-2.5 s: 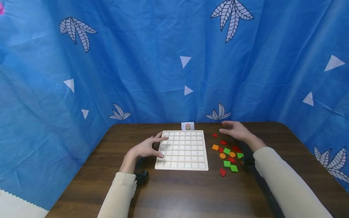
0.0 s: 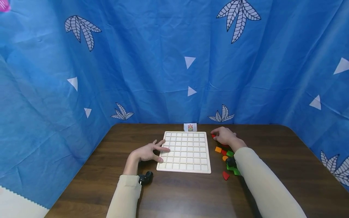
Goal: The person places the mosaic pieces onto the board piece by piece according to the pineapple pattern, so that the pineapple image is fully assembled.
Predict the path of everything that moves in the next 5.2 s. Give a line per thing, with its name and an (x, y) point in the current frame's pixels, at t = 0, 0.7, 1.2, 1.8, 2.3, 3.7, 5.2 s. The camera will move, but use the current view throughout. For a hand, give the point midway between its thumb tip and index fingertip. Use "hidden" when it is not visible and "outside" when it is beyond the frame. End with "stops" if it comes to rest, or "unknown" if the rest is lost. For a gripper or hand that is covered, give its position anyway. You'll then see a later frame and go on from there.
red triangle mosaic piece: (214, 136) (214, 137) (213, 136) (201, 132) (188, 136) (184, 139) (184, 139)
right hand: (213, 136) (213, 137) (214, 137) (202, 134) (189, 137) (186, 138) (218, 140)

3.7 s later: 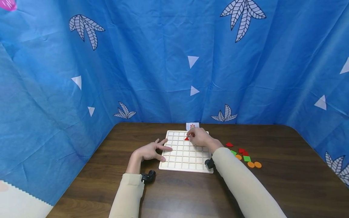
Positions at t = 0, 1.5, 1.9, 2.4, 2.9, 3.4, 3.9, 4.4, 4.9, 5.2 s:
red quarter-circle mosaic piece: (230, 145) (230, 145) (230, 145) (230, 145) (229, 145) (225, 142) (212, 135) (200, 135) (186, 139) (182, 141)
right hand: (189, 138) (221, 140) (229, 143) (231, 146) (231, 146) (228, 143) (214, 137) (201, 137) (186, 141) (183, 144)

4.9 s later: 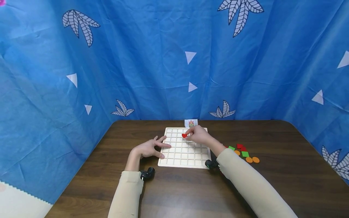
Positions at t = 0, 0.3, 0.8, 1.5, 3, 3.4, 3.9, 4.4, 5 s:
orange square mosaic piece: (219, 145) (219, 145) (219, 145) (219, 145) (219, 145) (219, 145) (219, 145) (214, 141) (196, 140)
right hand: (185, 138) (181, 141) (181, 141) (181, 141) (213, 139) (220, 146) (222, 148) (216, 143) (198, 141)

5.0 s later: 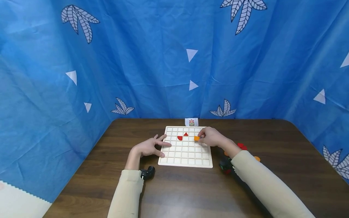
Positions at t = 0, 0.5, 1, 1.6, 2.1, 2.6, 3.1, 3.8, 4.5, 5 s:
orange square mosaic piece: (197, 139) (186, 138) stops
right hand: (199, 141) (189, 140) (187, 139) (188, 140) (195, 139) (214, 138) (231, 141) (247, 147) (251, 149) (249, 149)

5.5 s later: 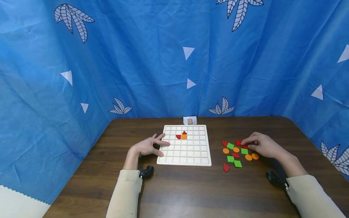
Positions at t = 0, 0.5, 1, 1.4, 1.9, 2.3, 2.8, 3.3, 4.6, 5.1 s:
red quarter-circle mosaic piece: (245, 147) (246, 146) (248, 146) (248, 146) (244, 142) (230, 138) (211, 135) (196, 134) (190, 135) (190, 135)
right hand: (247, 147) (247, 149) (249, 149) (247, 150) (243, 145) (228, 141) (209, 138) (193, 138) (187, 138) (187, 138)

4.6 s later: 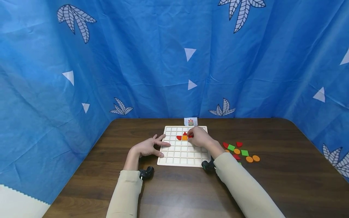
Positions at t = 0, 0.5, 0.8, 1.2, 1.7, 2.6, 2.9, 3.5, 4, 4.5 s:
right hand: (187, 139) (188, 139) (189, 138) (195, 138) (206, 140) (227, 149) (234, 150) (240, 149) (245, 149) (249, 152)

